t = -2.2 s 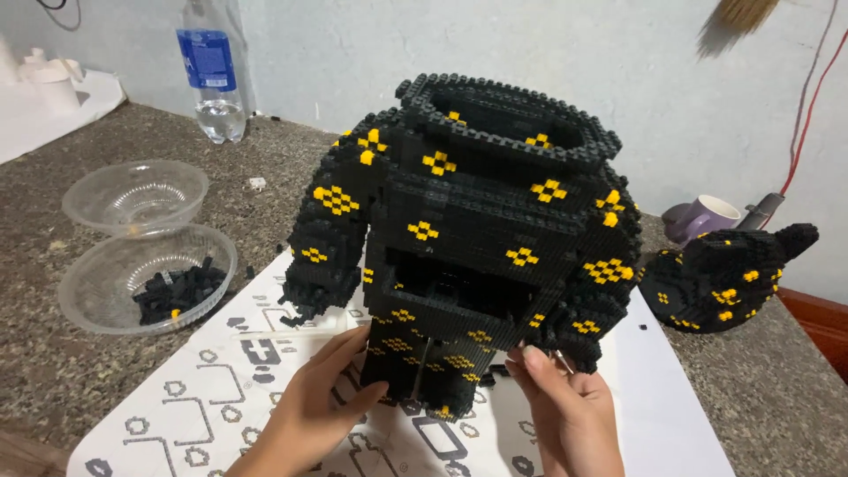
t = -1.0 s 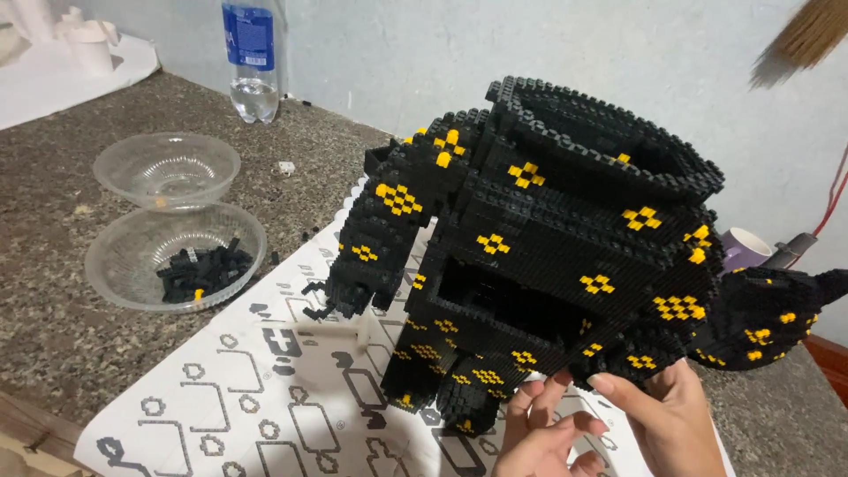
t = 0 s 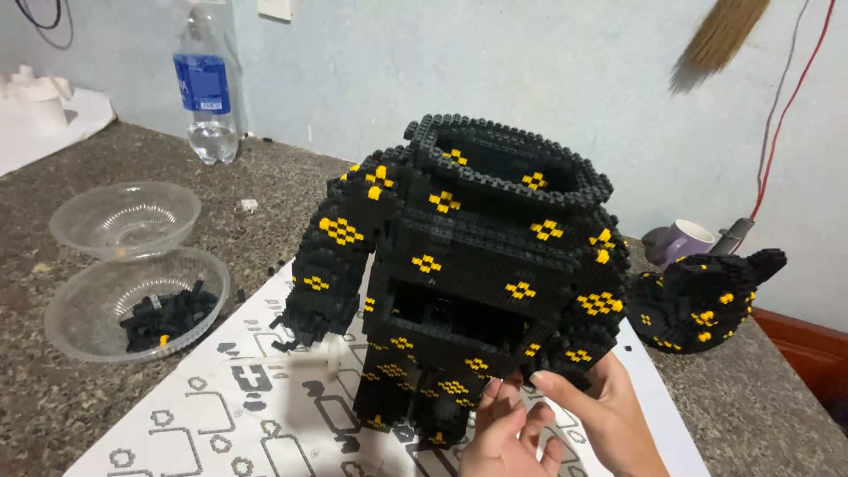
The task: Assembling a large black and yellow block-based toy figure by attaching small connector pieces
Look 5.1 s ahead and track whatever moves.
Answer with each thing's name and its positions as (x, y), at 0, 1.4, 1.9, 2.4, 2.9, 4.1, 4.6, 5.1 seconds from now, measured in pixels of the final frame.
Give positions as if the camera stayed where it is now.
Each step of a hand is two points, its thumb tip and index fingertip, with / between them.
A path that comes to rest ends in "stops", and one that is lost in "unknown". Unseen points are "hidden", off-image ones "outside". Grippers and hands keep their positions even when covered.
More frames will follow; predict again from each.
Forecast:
large black and yellow block figure body: (461, 272) (460, 271) (460, 269) (461, 270) (463, 272) (448, 250) (409, 225) (419, 227)
left hand: (524, 413)/(496, 381) (500, 392)/(482, 374) (510, 422)/(522, 397) (501, 420)/(506, 391) (397, 383)/(357, 319) (419, 329)/(375, 244) (386, 301)/(354, 227) (388, 309)/(333, 231)
right hand: (540, 375)/(546, 349) (565, 358)/(566, 311) (552, 356)/(563, 297) (568, 367)/(567, 312) (484, 390)/(486, 363) (470, 361)/(468, 331) (431, 382)/(444, 339) (430, 389)/(435, 356)

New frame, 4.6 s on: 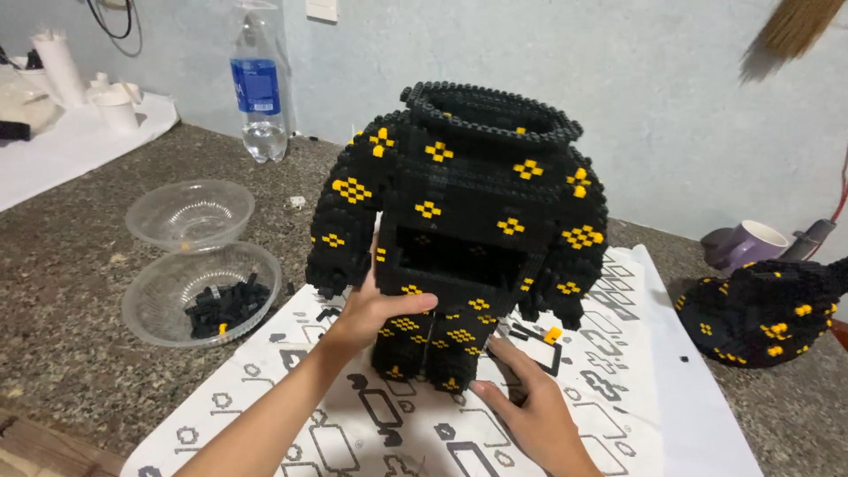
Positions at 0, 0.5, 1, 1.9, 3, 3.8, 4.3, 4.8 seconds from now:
large black and yellow block figure body: (461, 225) (473, 225) (452, 225) (426, 232) (422, 223) (386, 214) (377, 210) (377, 210)
U-shaped black block assembly with yellow brick: (543, 344) (543, 344) (543, 344) (543, 344) (644, 329) (653, 325) (613, 334) (606, 331)
left hand: (436, 301)/(403, 225) (437, 309)/(382, 229) (437, 307)/(399, 239) (428, 302)/(378, 263) (428, 307)/(405, 257) (411, 309)/(356, 263) (534, 420)/(536, 383) (539, 355)/(537, 327)
right hand: (476, 383)/(489, 340) (475, 389)/(479, 356) (493, 398)/(489, 361) (567, 356)/(551, 332) (659, 328)/(665, 318) (670, 329)/(674, 323) (626, 334)/(634, 324) (622, 330)/(624, 323)

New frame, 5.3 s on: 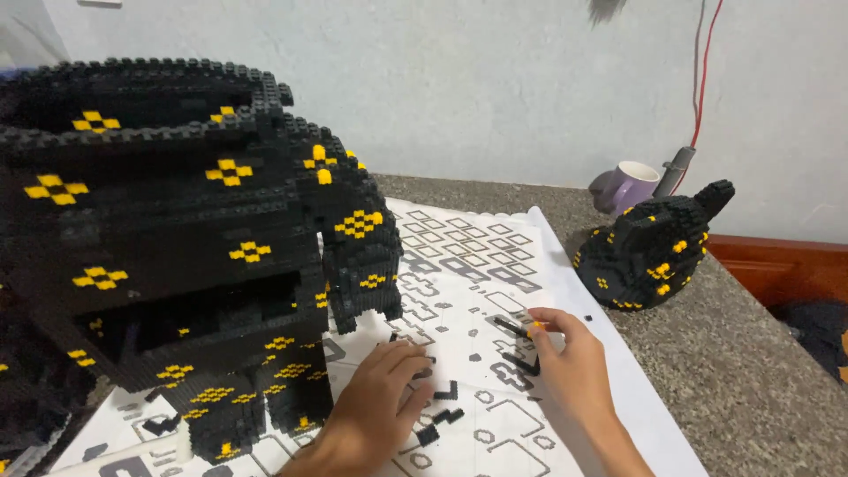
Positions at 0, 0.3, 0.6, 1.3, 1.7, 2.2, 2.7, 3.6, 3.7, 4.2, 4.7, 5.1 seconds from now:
U-shaped black block assembly with yellow brick: (521, 339) (518, 342) (526, 355) (563, 326) (461, 336) (437, 334) stops
thin black block strip: hidden (423, 363) (419, 368) (415, 363) (412, 364) (421, 370) (439, 368) stops
left hand: (431, 386)/(430, 363) (424, 385)/(427, 362) (423, 385)/(424, 368) (415, 375)/(424, 358) (410, 371)/(416, 363) (419, 372)/(425, 363) (434, 369)/(448, 357) (433, 365)/(448, 355) (432, 366)/(447, 354) (427, 361)/(436, 350) (412, 345)/(435, 342) (420, 357)/(432, 349)
right hand: (536, 327)/(528, 316) (521, 333)/(519, 322) (542, 333)/(533, 322) (585, 322)/(584, 308) (495, 343)/(497, 315) (437, 398)/(433, 383) (443, 377)/(443, 375) (452, 372)/(443, 379) (453, 373)/(442, 377) (452, 372)/(436, 382) (460, 368)/(444, 388) (454, 372)/(438, 385)

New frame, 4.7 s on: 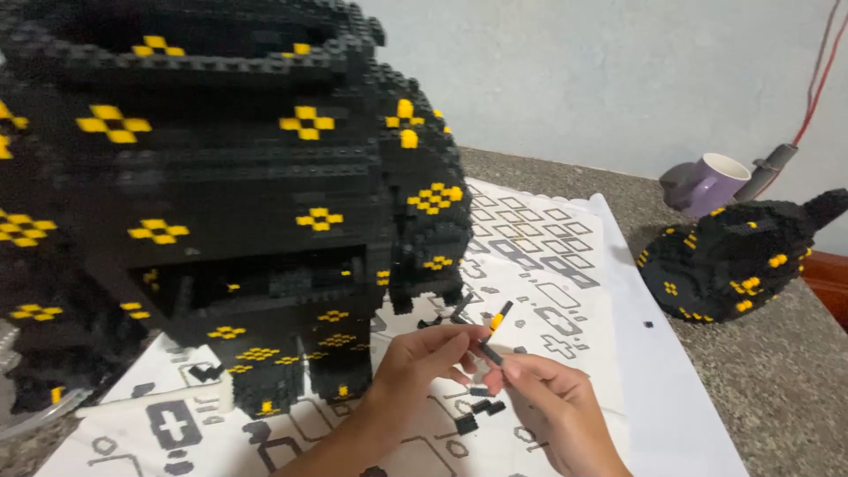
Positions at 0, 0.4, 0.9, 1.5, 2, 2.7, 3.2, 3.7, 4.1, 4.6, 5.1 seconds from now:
thin black block strip: (489, 352) (487, 358) (454, 345) (488, 373) (498, 371) (502, 375) (492, 369) (490, 370) (488, 368) (481, 386) (483, 384)
left hand: (465, 334)/(487, 333) (474, 349)/(486, 341) (459, 350)/(464, 331) (482, 375)/(486, 362) (483, 362)/(485, 343) (495, 424)/(495, 417) (488, 374)/(496, 359) (481, 373)/(488, 360) (510, 414)/(517, 401) (480, 367)/(485, 348) (484, 365)/(485, 354)
right hand: (511, 364)/(491, 382) (504, 368)/(484, 377) (499, 400)/(491, 373) (502, 391)/(491, 372) (516, 372)/(493, 363) (511, 376)/(498, 365) (506, 376)/(482, 360) (498, 382)/(481, 366) (499, 393)/(482, 369) (491, 392)/(477, 381) (489, 394)/(480, 379)

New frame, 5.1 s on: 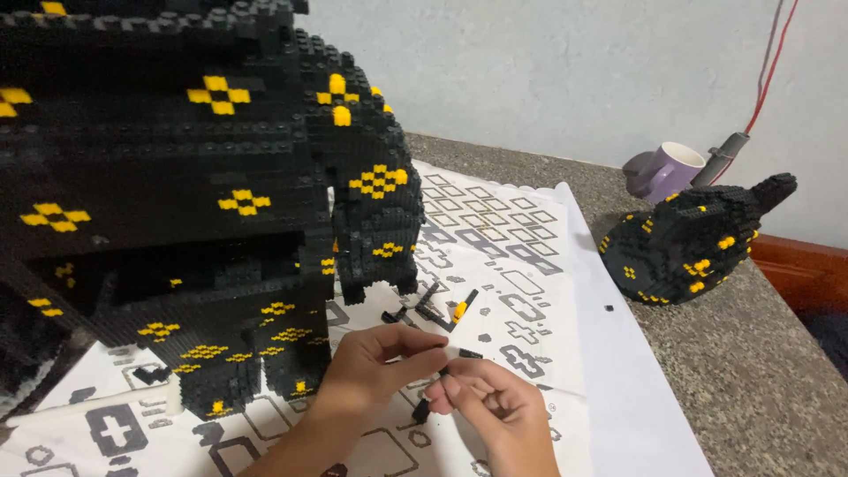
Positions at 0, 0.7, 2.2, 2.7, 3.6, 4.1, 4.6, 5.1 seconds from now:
white plastic block tool: (95, 405) (95, 405) (95, 405) (95, 405) (173, 401) (277, 399) (392, 397) (393, 408)
thin black block strip: (444, 374) (444, 375) (443, 368) (434, 378) (420, 397) (388, 439) (398, 436) (414, 434)
left hand: (443, 355)/(444, 344) (442, 359)/(446, 342) (436, 354)/(438, 347) (432, 355)/(438, 351) (99, 463)/(110, 413) outside/(299, 468) (358, 461)/(381, 432) (350, 467)/(390, 432)
right hand: (450, 384)/(441, 369) (452, 384)/(445, 373) (452, 387)/(446, 366) (451, 388)/(445, 366) (442, 415)/(426, 396) (411, 445)/(403, 428) (426, 437)/(424, 412) (424, 436)/(422, 406)

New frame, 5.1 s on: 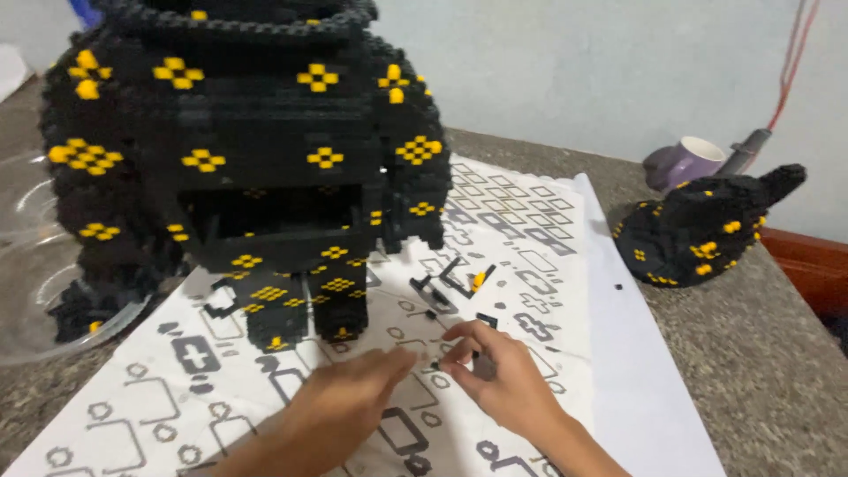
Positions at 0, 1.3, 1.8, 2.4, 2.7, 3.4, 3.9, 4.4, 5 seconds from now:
white plastic block tool: (417, 352) (425, 351) (425, 334) (428, 331) (422, 353) (403, 336) hidden hidden hidden
thin black block strip: (436, 366) (433, 365) (428, 364) (429, 363) (433, 366) (429, 366) (446, 351) (473, 319) (517, 289)
left hand: (384, 383)/(417, 359) (398, 366)/(424, 351) (402, 365)/(421, 347) (399, 369)/(424, 344) (401, 367)/(420, 348) (358, 375)/(393, 334) (466, 294)/(471, 286) (447, 295)/(455, 289) (432, 292)/(442, 293)
right hand: (445, 368)/(443, 345) (448, 371)/(454, 357) (447, 374)/(454, 361) (449, 375)/(455, 362) (450, 374)/(454, 362) (433, 374)/(443, 353) (459, 361)/(445, 343) (473, 325)/(468, 318) (522, 285)/(515, 274)

